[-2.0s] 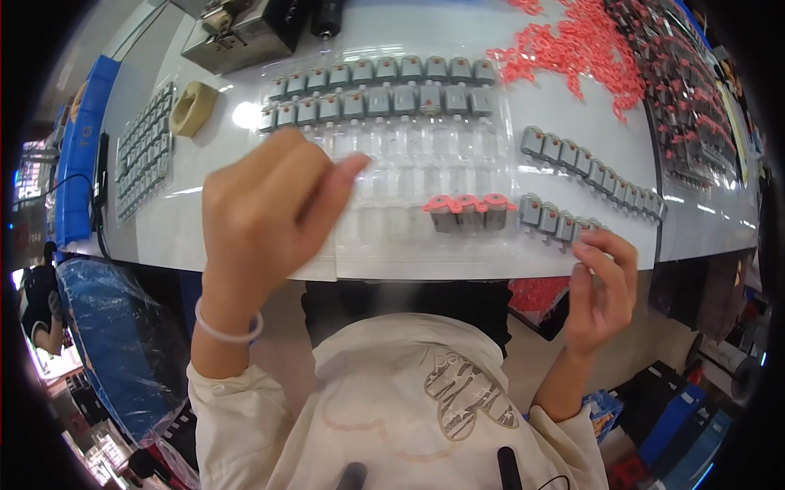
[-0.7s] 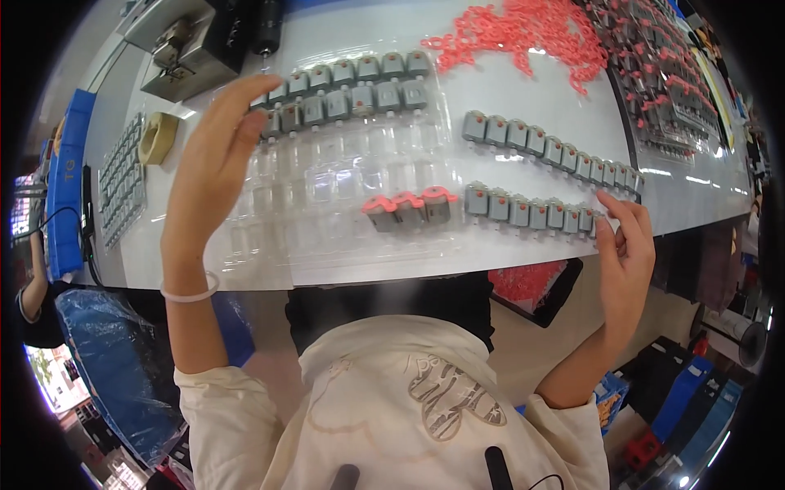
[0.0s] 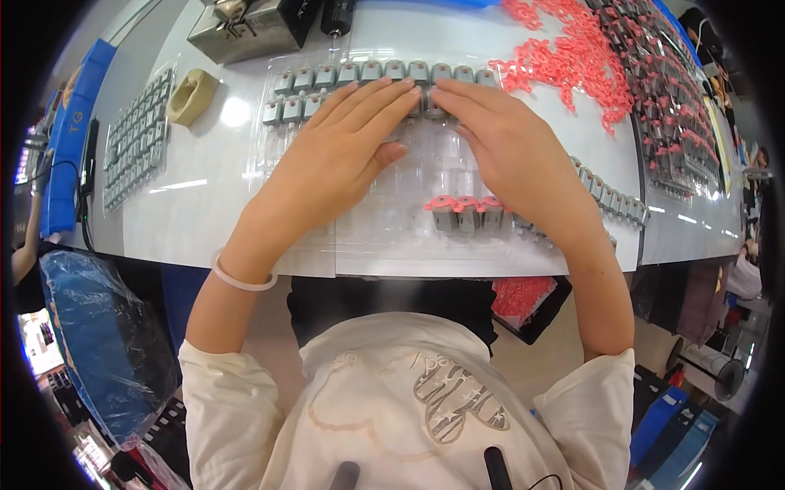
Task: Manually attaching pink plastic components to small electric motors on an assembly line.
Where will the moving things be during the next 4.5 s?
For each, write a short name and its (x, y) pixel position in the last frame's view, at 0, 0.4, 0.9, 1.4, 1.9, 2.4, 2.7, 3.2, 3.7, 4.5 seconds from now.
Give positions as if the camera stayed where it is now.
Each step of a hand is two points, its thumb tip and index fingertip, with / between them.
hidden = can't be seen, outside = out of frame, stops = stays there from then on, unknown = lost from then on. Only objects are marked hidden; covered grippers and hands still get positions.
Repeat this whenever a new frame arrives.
pair of small gray motors: (472, 112) (472, 116) (575, 145) (625, 249) (624, 250) (623, 251) (624, 250) (625, 252) (622, 250) (611, 245)
right hand: (471, 127)/(443, 92) (475, 134)/(457, 98) (566, 170)/(572, 119) (623, 255)/(639, 236) (622, 268)/(632, 247) (622, 268)/(629, 243) (624, 268)/(636, 244) (623, 268)/(635, 240) (627, 259)/(632, 236) (613, 253)/(617, 235)

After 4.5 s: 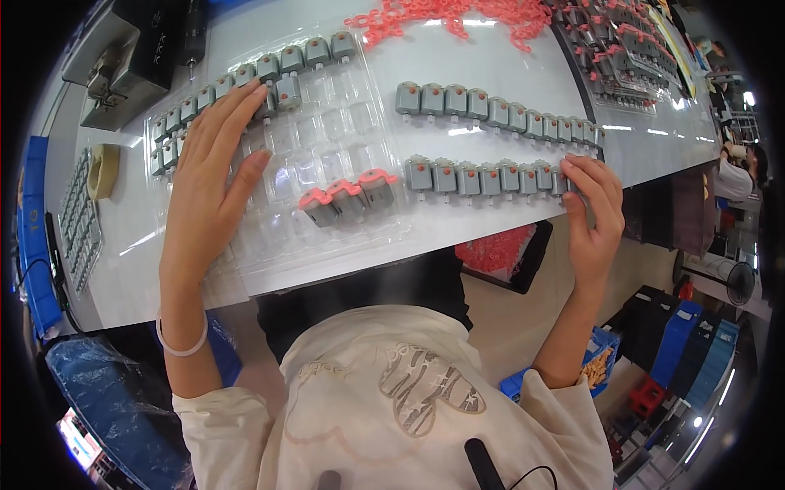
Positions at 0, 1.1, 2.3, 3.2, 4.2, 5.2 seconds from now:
pair of small gray motors: (562, 181) hidden hidden hidden hidden (579, 185)
small gray motor: (287, 93) (287, 93) hidden (299, 92) (280, 121) hidden
left hand: (258, 155)/(262, 93) (261, 146)/(264, 90) (310, 79)/(286, 80) (304, 101)/(290, 79) (309, 139)/(280, 123) (338, 300)/(332, 227)
right hand: (566, 190)/(567, 168) (527, 161)/(539, 166) (541, 158)/(543, 161) (540, 158)/(544, 159) (540, 157)/(544, 160) (365, 340)/(355, 276)

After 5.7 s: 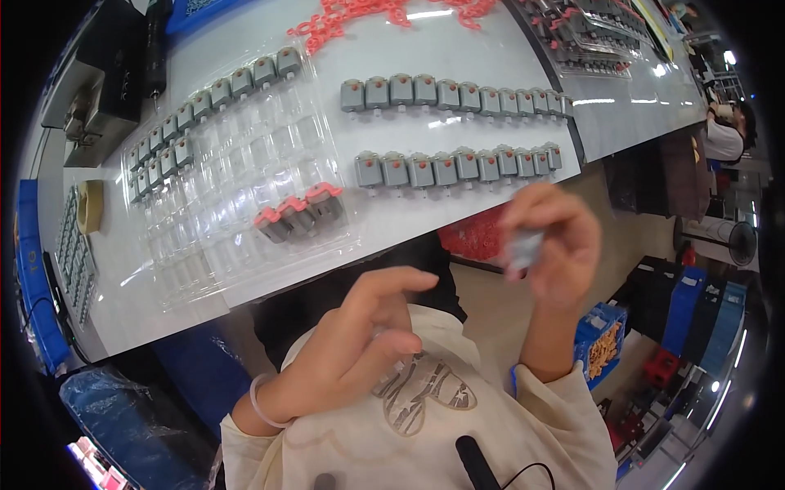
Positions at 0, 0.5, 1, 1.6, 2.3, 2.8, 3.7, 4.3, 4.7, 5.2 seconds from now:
small gray motor: (524, 249) (564, 154) (556, 146) stops
small gray motor: hidden hidden hidden hidden (607, 157) (573, 146) (566, 146) stops
small gray motor: hidden hidden hidden hidden hidden hidden (393, 281) (588, 145) (587, 147) (581, 141)
left hand: (414, 338)/(417, 275) (402, 321)/(408, 277) (376, 294)/(366, 194) (375, 328)/(374, 197) (315, 333)/(349, 250) (261, 322)/(310, 263) (251, 331)/(314, 243) (225, 304)/(259, 278) (232, 304)/(256, 282) (224, 299)/(245, 281)
right hand: (547, 259)/(529, 212) (568, 156)/(566, 137) (444, 296)/(434, 269) (393, 329)/(377, 301) (619, 156)/(609, 137) (576, 151)/(574, 135) (404, 312)/(403, 243) (588, 161)/(588, 133) (582, 173)/(582, 133) (576, 166)/(582, 129)

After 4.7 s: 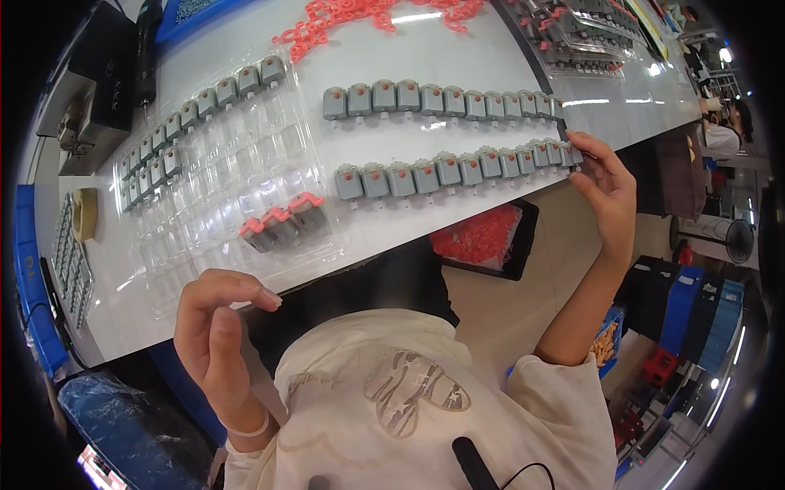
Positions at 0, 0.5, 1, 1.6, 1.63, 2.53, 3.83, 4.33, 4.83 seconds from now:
small gray motor: (577, 154) (569, 149) (541, 156) stops
bunch of three gray motors: (157, 169) (157, 169) (157, 169) hidden hidden hidden hidden (388, 276) (389, 206)
left hand: (221, 311)/(245, 290) (214, 306)/(235, 288) (147, 185)/(149, 150) (182, 139)/(165, 146) (180, 137)/(163, 147) (103, 202)/(117, 240) (404, 373)/(347, 330) (424, 375)/(399, 314) (373, 260)/(341, 216)
right hand: (575, 179)/(576, 138) (570, 172)/(576, 134) (588, 172)/(589, 144) (592, 164)/(588, 147) (592, 163)/(587, 148) (356, 278)/(337, 249) (351, 301)/(311, 286) (419, 302)/(380, 264) (387, 243)/(369, 180)

